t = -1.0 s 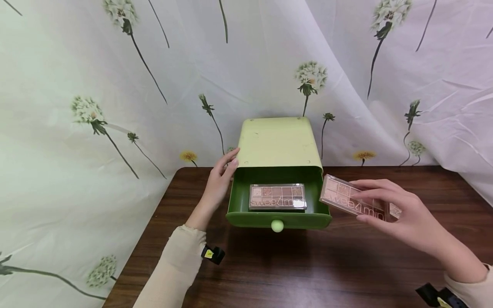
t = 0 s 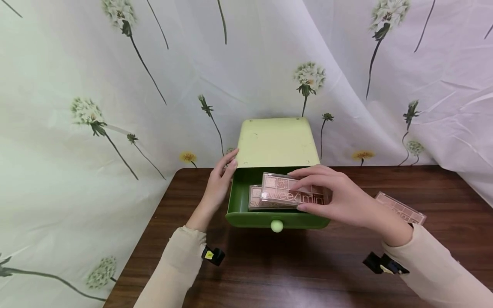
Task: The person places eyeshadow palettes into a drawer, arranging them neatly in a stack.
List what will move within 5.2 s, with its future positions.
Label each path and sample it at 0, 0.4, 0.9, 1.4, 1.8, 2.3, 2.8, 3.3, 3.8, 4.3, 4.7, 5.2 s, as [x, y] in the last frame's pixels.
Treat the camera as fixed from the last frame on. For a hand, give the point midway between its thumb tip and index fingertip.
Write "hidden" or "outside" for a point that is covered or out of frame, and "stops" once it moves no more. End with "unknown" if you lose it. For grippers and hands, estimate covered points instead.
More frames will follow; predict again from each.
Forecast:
clear eyeshadow palette: [293, 190] [279, 193] stops
clear eyeshadow palette: [400, 210] [400, 210] [400, 210] [400, 210] [400, 210] [400, 210] [400, 210] [400, 210] [397, 212] [397, 213] [394, 204] [389, 196]
left hand: [228, 155] [228, 155] [227, 155] [227, 155] [227, 155] [228, 155] [227, 155] [227, 156] [226, 156] [225, 158] [224, 162] [223, 164]
right hand: [285, 200] [272, 203] [269, 204] [270, 200] [295, 187] [334, 190] [365, 197] [382, 201] [385, 208] [380, 210] [382, 201] [376, 198]

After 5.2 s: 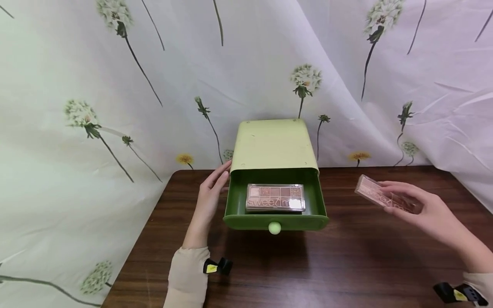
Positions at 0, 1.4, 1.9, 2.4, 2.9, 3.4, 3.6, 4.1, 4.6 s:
clear eyeshadow palette: [386, 196] [277, 190] [272, 195] [274, 195] [274, 195] [274, 195] [274, 195] [274, 187] [274, 176]
green drawer with round knob: [276, 207] [276, 207] [276, 207] [276, 207] [276, 207] [275, 207] [275, 207] [275, 199] [276, 188]
right hand: [372, 198] [265, 198] [260, 204] [270, 197] [269, 242] [265, 232] [265, 230] [264, 221] [265, 207]

